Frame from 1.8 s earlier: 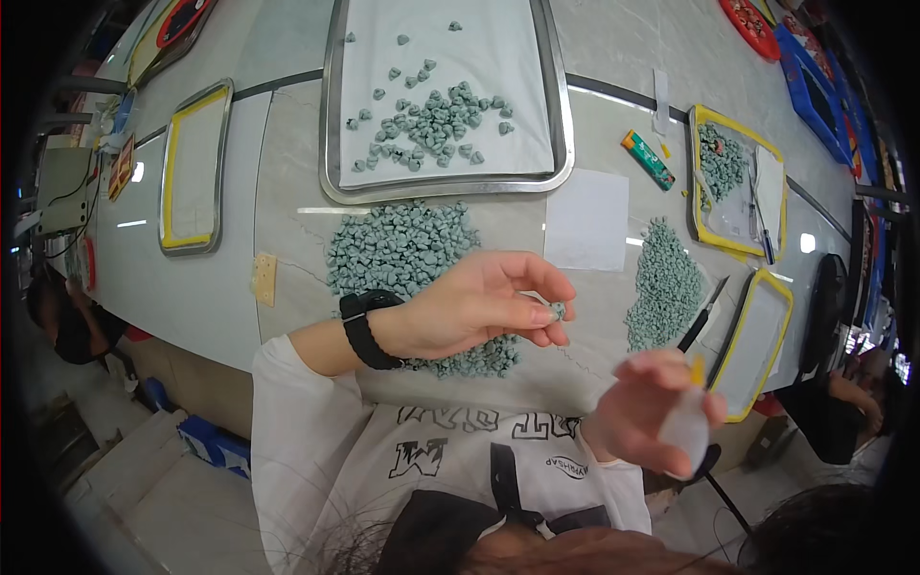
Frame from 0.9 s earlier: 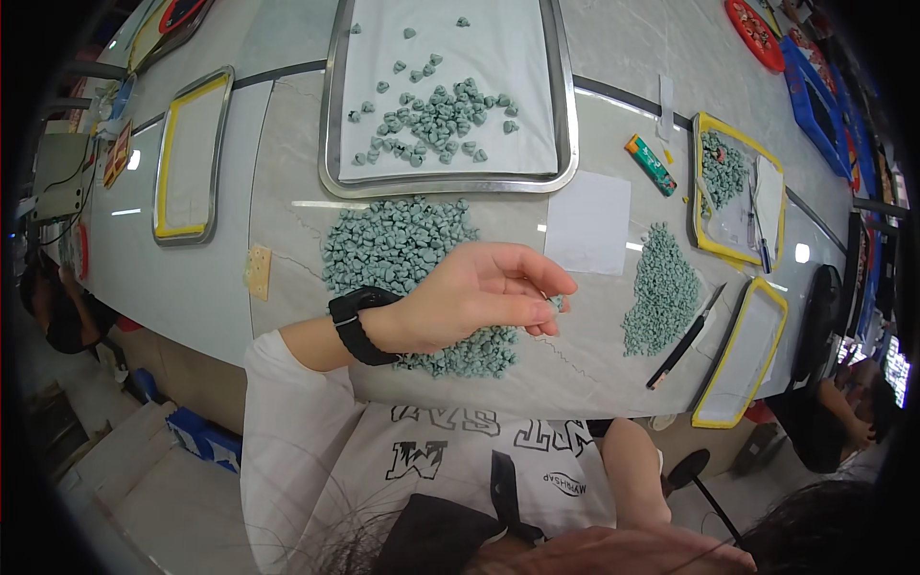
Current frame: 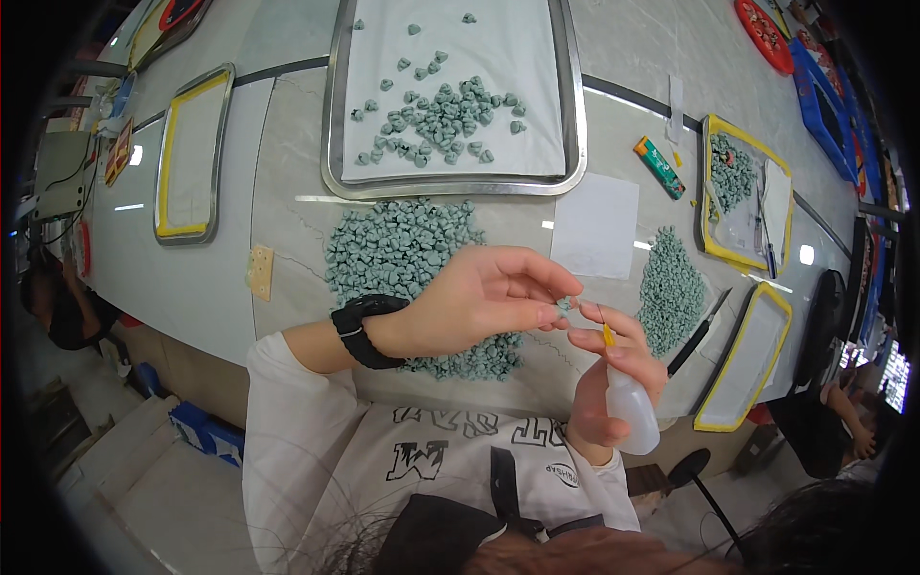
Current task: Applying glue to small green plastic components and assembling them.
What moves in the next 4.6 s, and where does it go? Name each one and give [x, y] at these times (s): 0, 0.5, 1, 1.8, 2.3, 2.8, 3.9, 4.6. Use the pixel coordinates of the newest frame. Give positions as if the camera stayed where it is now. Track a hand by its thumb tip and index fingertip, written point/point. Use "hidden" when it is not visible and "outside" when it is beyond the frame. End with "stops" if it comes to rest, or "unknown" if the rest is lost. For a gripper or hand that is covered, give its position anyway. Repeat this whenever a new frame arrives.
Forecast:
white glue bottle with yellow nozzle: [630, 407] [629, 402] [632, 400] [584, 352] stops
small green plastic component: [563, 306] [564, 307] [562, 302] [558, 295] [561, 314] [554, 330] hidden hidden
right hand: [615, 451]/[610, 345] [613, 398]/[585, 342] [613, 398]/[587, 339] [663, 270]/[668, 257] [661, 248]/[665, 244] [581, 323]/[586, 314] [586, 399]/[601, 392] [577, 389]/[589, 378]

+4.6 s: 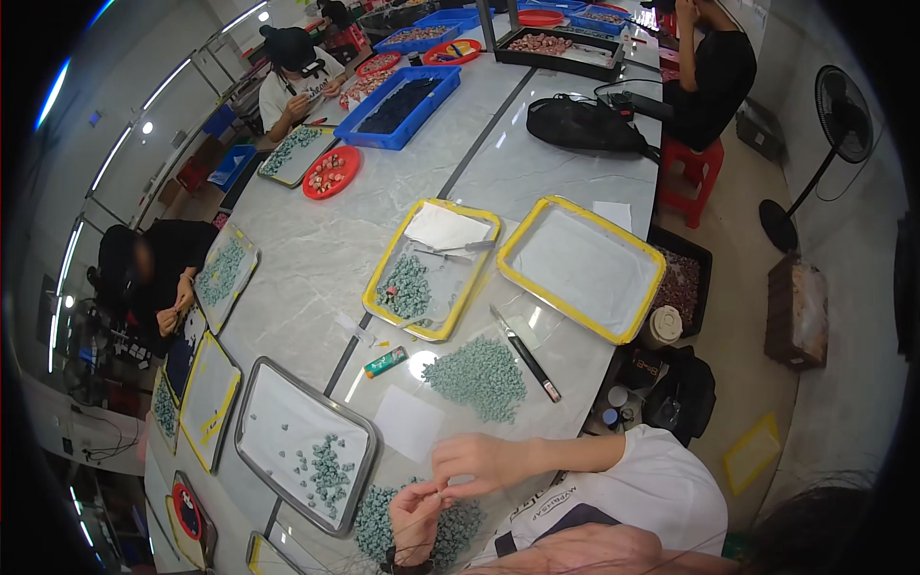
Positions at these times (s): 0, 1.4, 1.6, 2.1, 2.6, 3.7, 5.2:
white glue bottle with yellow nozzle: [462, 468] [462, 468] [462, 468] [462, 468] [462, 468] [462, 468] [430, 485]
left hand: [436, 497]/[434, 484] [414, 504]/[403, 496] [416, 505]/[405, 496] [406, 509]/[396, 503] [408, 509]/[397, 502] [390, 505]/[386, 489] [405, 492]/[402, 481]
right hand: [450, 494]/[448, 485] [420, 500]/[411, 495] [422, 498]/[408, 494] [417, 499]/[404, 496] [415, 498]/[403, 493] [419, 496]/[400, 482] [429, 503]/[414, 472]

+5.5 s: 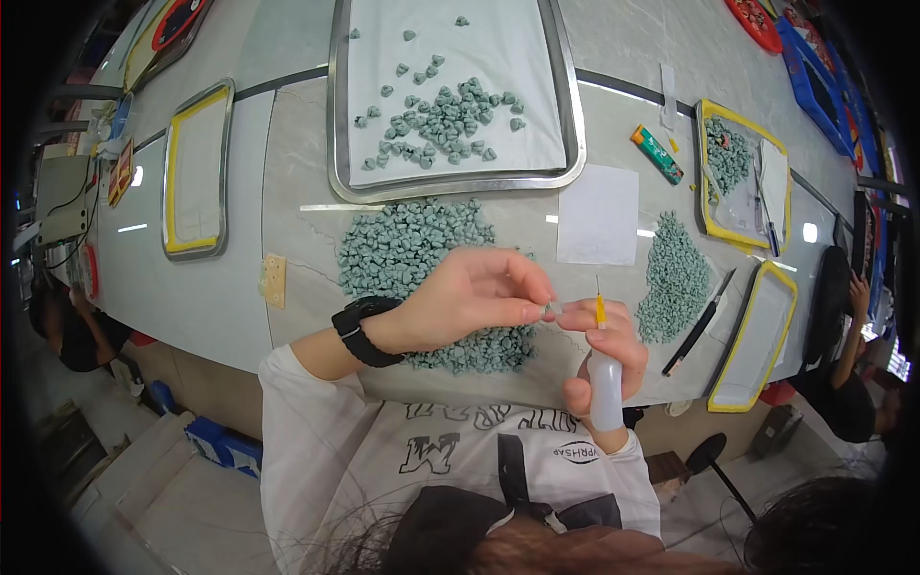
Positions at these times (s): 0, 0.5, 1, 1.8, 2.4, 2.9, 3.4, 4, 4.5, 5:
white glue bottle with yellow nozzle: [605, 385] [616, 398] [615, 390] [618, 390] [571, 318] stops
black smartphone: hidden hidden hidden hidden hidden hidden [832, 217] [830, 215] [808, 196] [803, 199]
small green plastic component: [552, 308] [546, 305] [548, 307] [546, 306] [532, 295] [518, 286] [433, 335] [422, 304] [441, 292] [430, 289]
left hand: [528, 309]/[545, 293] [530, 318]/[548, 291] [535, 325]/[547, 293] [533, 324]/[545, 291] [518, 304]/[529, 271] [506, 300]/[516, 269] [442, 357]/[426, 327] [428, 306]/[413, 285] [445, 300]/[433, 273] [436, 300]/[423, 269]
right hand: [564, 402]/[595, 331] [611, 429]/[579, 339] [600, 408]/[572, 335] [601, 405]/[575, 339] [589, 315]/[581, 276] [716, 305]/[735, 268] [835, 242]/[848, 213] [829, 224]/[833, 195] [813, 226]/[819, 175] [802, 221]/[819, 178]

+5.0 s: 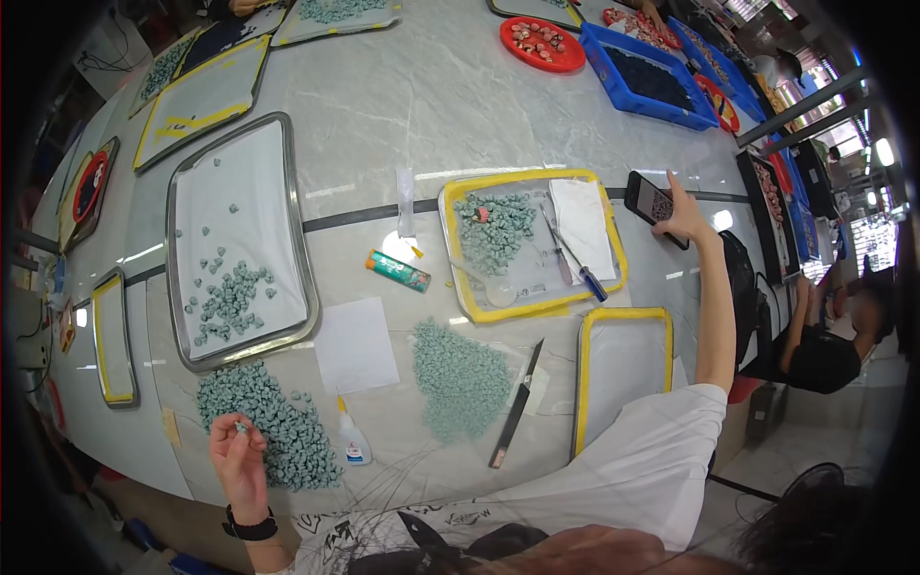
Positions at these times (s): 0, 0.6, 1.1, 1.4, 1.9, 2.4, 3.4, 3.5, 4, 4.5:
black smartphone: [654, 208] [668, 242] [685, 201] stops
small green plastic component: [240, 427] [233, 444] [251, 434] [281, 436] [297, 430] [318, 434] [315, 450] [316, 450] [305, 425] [312, 424]
left hand: [243, 434]/[235, 413] [234, 451]/[226, 431] [248, 441]/[244, 422] [275, 445]/[278, 422] [291, 441]/[296, 419] [312, 446]/[329, 421] [304, 458]/[335, 423] [303, 458]/[334, 424] [299, 434]/[303, 412] [303, 433]/[306, 416]
right hand: [662, 231]/[669, 175] [665, 272]/[699, 249] [609, 285]/[620, 254] [465, 429]/[460, 420] [427, 339]/[424, 338] [432, 347]/[430, 345] [328, 432]/[330, 426] [332, 430]/[329, 426] [313, 432]/[315, 430] [319, 429]/[324, 427]

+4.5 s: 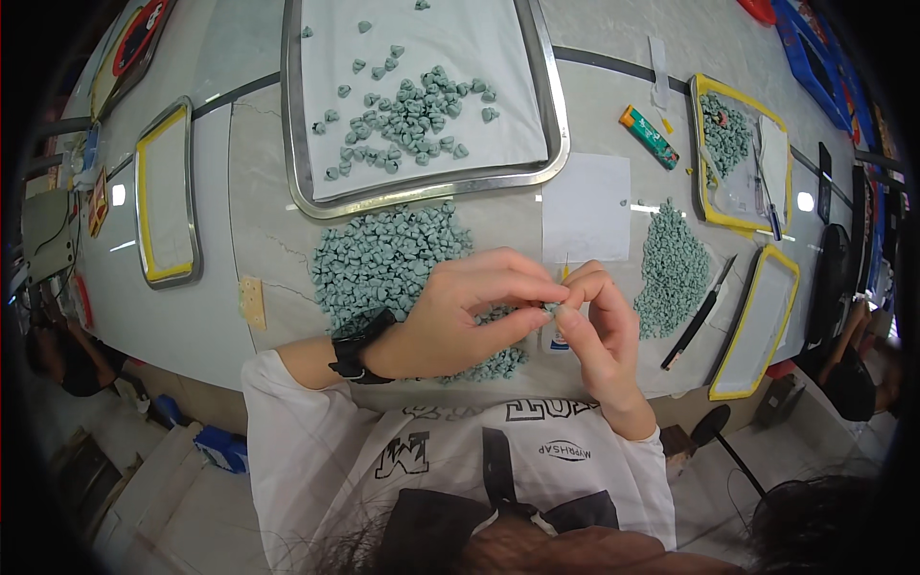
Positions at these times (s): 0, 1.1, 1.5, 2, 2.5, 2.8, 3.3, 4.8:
white glue bottle with yellow nozzle: [556, 332] [556, 332] [556, 332] [556, 332] [559, 328] [587, 345] [616, 414] [619, 404]
left hand: [532, 320]/[559, 298] [530, 309]/[552, 286] [525, 306]/[548, 282] [520, 301]/[544, 283] [496, 265]/[508, 251] [500, 270]/[515, 260] [524, 308]/[557, 292] [528, 331]/[549, 298]
right hand: [558, 315]/[565, 313] [559, 307]/[567, 296] [556, 305]/[563, 296] [548, 303]/[553, 294] [557, 366]/[563, 296] [541, 363]/[575, 308] [592, 466]/[582, 359] [603, 415]/[575, 347]

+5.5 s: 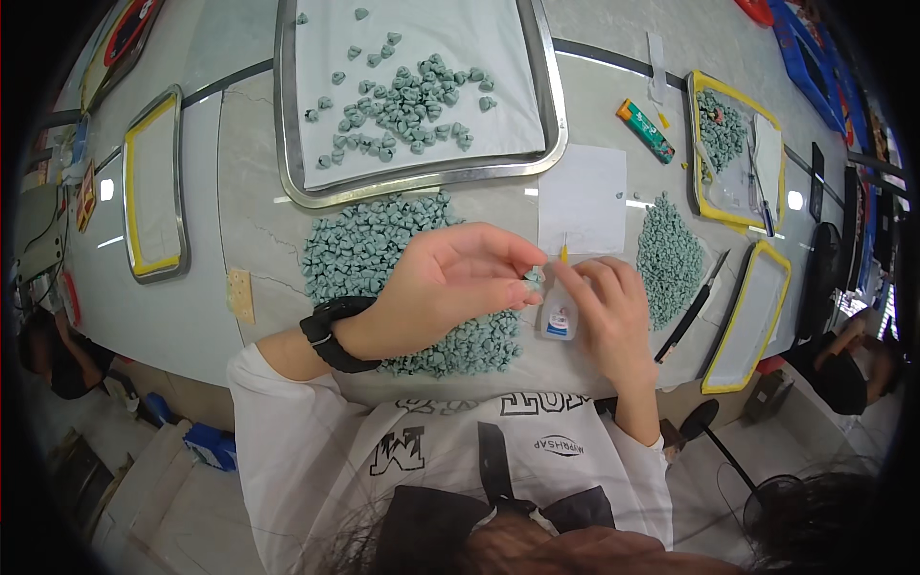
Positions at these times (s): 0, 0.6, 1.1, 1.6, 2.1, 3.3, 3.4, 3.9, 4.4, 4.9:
white glue bottle with yellow nozzle: [559, 309] [568, 293] [568, 293] [568, 293] [568, 293] [652, 377] [636, 382] [627, 389] [625, 389] [596, 359]
small green plastic component: [533, 277] [544, 338] [540, 308] [539, 314] [534, 293] hidden hidden hidden hidden hidden
small green plastic component: hidden hidden hidden hidden hidden [533, 301] [536, 301] [540, 310] [539, 311] [519, 275]
left hand: [511, 290]/[532, 259] [536, 347]/[561, 304] [521, 328]/[545, 285] [521, 325]/[541, 303] [507, 301]/[528, 288] [519, 318]/[541, 298] [519, 315]/[539, 293] [518, 329]/[536, 299] [518, 329]/[536, 299] [498, 300]/[516, 264]
right hand: [587, 293]/[578, 266] [571, 305]/[573, 295] [565, 331]/[579, 319] [549, 312]/[555, 308] [540, 301]/[551, 291] [687, 423]/[629, 340] [654, 432]/[605, 333] [634, 425]/[580, 340] [622, 407]/[574, 342] [570, 356]/[582, 306]

